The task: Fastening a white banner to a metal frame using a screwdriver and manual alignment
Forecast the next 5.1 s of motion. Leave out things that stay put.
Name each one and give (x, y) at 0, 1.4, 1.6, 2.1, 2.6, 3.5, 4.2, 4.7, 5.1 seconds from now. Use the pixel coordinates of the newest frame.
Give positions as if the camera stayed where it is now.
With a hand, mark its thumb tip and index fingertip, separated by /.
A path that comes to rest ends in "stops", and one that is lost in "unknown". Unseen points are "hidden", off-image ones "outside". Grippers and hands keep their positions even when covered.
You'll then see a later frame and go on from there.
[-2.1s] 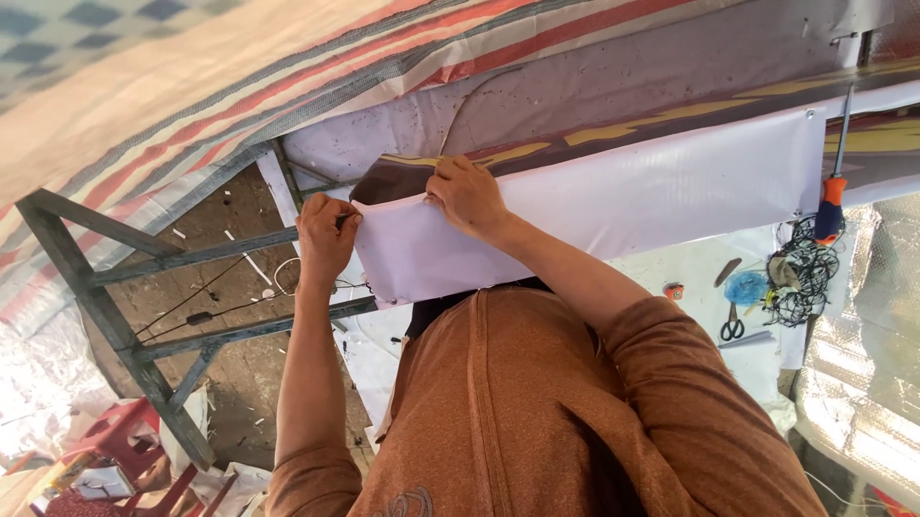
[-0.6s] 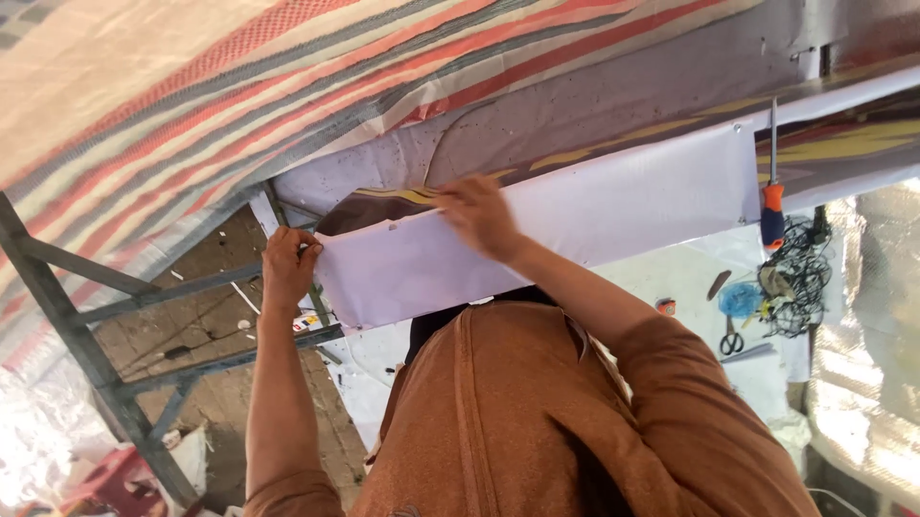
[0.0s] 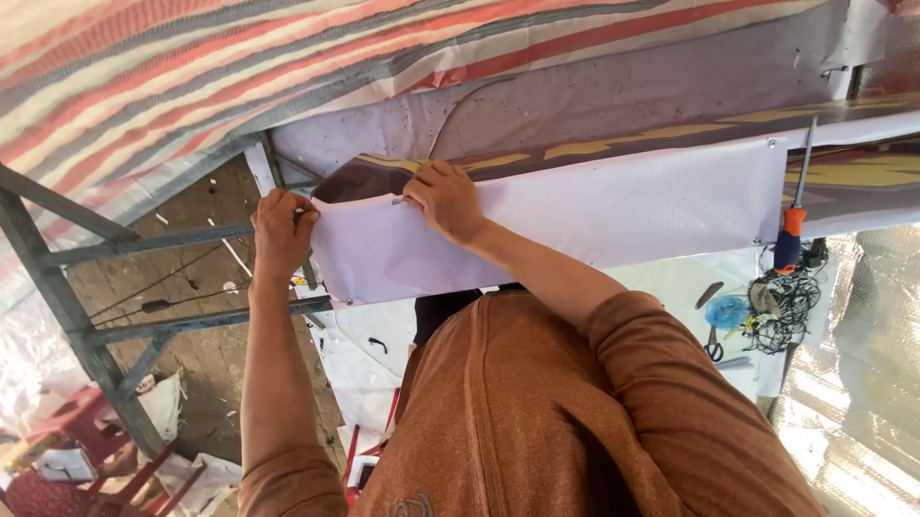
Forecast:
left hand: (315, 215)/(308, 214) (396, 197)/(393, 198) (396, 197)/(391, 198) (394, 198)/(386, 196) (387, 198)/(382, 197) stops
right hand: (402, 199)/(415, 196) (504, 179)/(516, 177) (545, 167)/(559, 166) (578, 167)/(589, 167) (577, 168)/(594, 166) (633, 160)/(645, 159) (661, 154)/(667, 156) (643, 163)/(657, 164) (652, 166)/(665, 160)

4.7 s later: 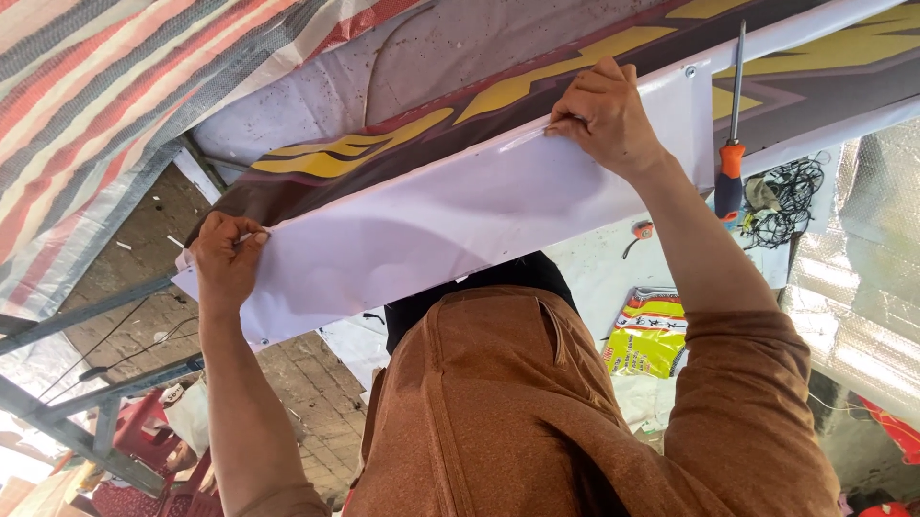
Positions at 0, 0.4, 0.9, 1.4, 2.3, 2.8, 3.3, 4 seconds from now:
white banner with printed side: (457, 213) (459, 214) (455, 215) (454, 217) (476, 207) stops
left hand: (261, 231)/(259, 235) (262, 231)/(260, 232) (260, 229)/(257, 231) (260, 229)/(256, 228) (464, 150)/(452, 160) (454, 144)/(454, 157) (442, 167)/(430, 164) (411, 176)/(401, 176)
right hand: (541, 126)/(556, 126) (552, 127)/(564, 119) (575, 109)/(593, 104) (553, 117)/(566, 117) (520, 125)/(532, 126) (510, 124)/(520, 131) (482, 133)/(494, 136) (465, 140)/(479, 147)

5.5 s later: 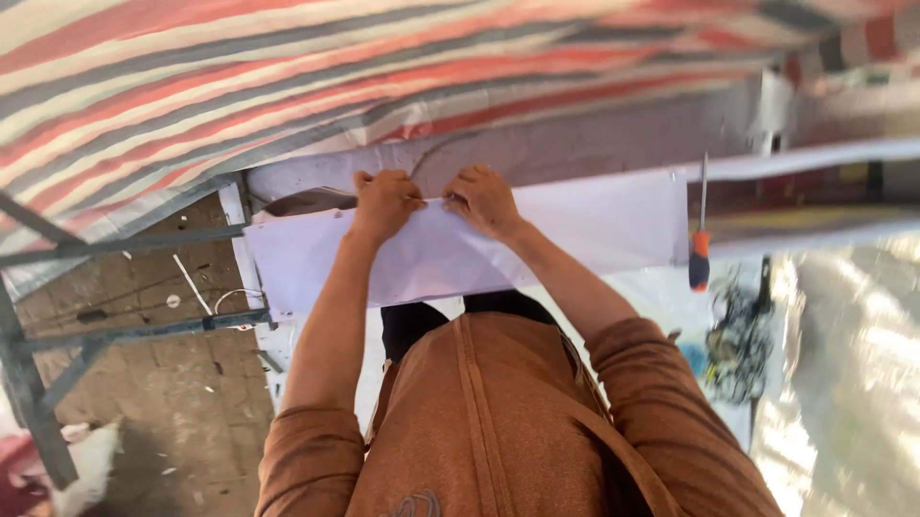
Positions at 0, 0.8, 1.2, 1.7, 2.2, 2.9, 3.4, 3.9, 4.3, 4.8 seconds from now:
white banner with printed side: (467, 250) (454, 248) (450, 245) (435, 245) (421, 244) (426, 245) (434, 244) stops
left hand: (423, 203)/(417, 201) (378, 207)/(372, 208) (347, 211)/(343, 211) (268, 232)/(269, 228) (269, 237)/(262, 221) (277, 223)/(271, 224) (276, 222)/(269, 224) (252, 216)/(244, 202) (225, 234)/(218, 205) (224, 222)/(231, 211)
right hand: (444, 205)/(448, 198) (413, 206)/(418, 204) (361, 216)/(372, 209) (364, 210)/(368, 209) (286, 226)/(293, 225) (278, 220)/(280, 217) (280, 221)/(280, 209) (283, 227)/(287, 214) (281, 226)/(285, 218) (274, 227)/(276, 220)

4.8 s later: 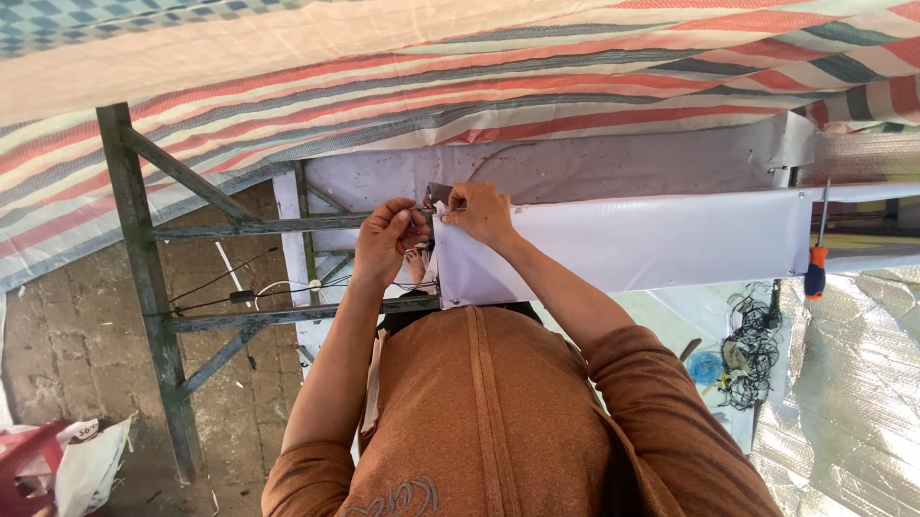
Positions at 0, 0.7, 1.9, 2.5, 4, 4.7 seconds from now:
left hand: (406, 213)/(411, 203) (436, 206)/(437, 197) (436, 221)/(433, 218) (436, 219)/(432, 215) (438, 220)/(438, 218) (443, 218)/(444, 216)

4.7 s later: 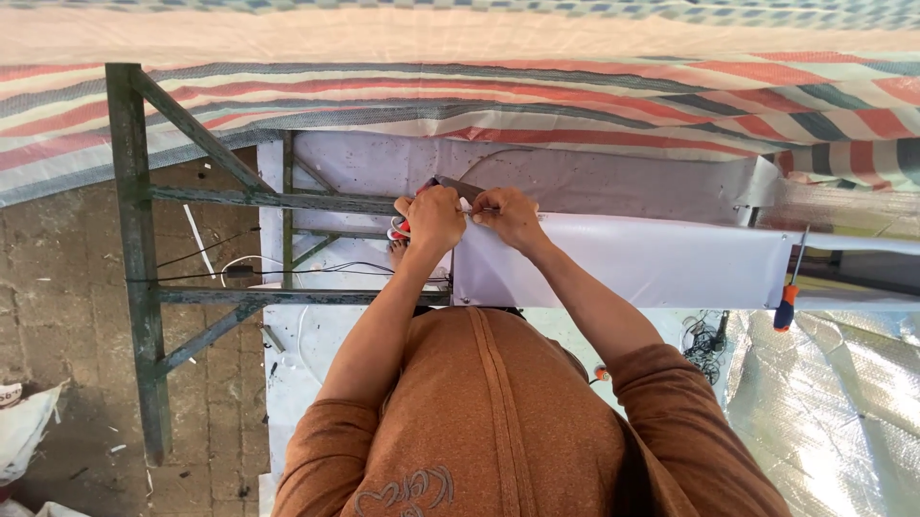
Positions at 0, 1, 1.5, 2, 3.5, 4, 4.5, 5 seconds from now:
white banner with printed side: (624, 263) (621, 265) (622, 266) (622, 264) (629, 260) (631, 257) (637, 258) (642, 258)
right hand: (471, 220)/(472, 215) (473, 220)/(473, 214) (472, 220)/(473, 216) (473, 221)/(476, 216) (475, 214)/(473, 219) (475, 222)/(474, 227) (475, 226)/(473, 233) (476, 227)/(476, 234)

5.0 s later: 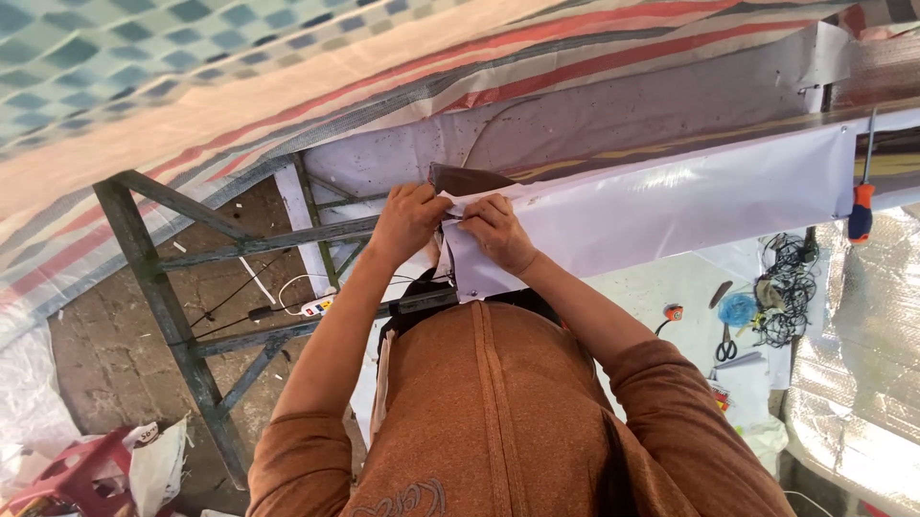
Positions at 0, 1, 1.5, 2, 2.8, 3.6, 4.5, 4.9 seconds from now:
white banner with printed side: (650, 210) (644, 220) (624, 228) (619, 218) (632, 216) (636, 209) (609, 210) (615, 206)
screwdriver with orange and blue handle: (862, 191) (862, 191) (862, 191) (862, 191) (862, 191) (862, 191) (869, 186) (880, 211)
left hand: (442, 208)/(444, 207) (441, 221)/(447, 223) (438, 220)/(445, 224) (443, 222)/(442, 218) (444, 208)/(441, 213) (440, 206)/(437, 208) (409, 216)/(398, 224) (415, 209)/(407, 200)
right hand: (459, 221)/(464, 227) (456, 222)/(459, 225) (456, 221)/(455, 224) (468, 210)/(462, 211) (460, 208)/(462, 200) (446, 210)/(454, 193) (874, 204)/(891, 202) (896, 236)/(887, 234)

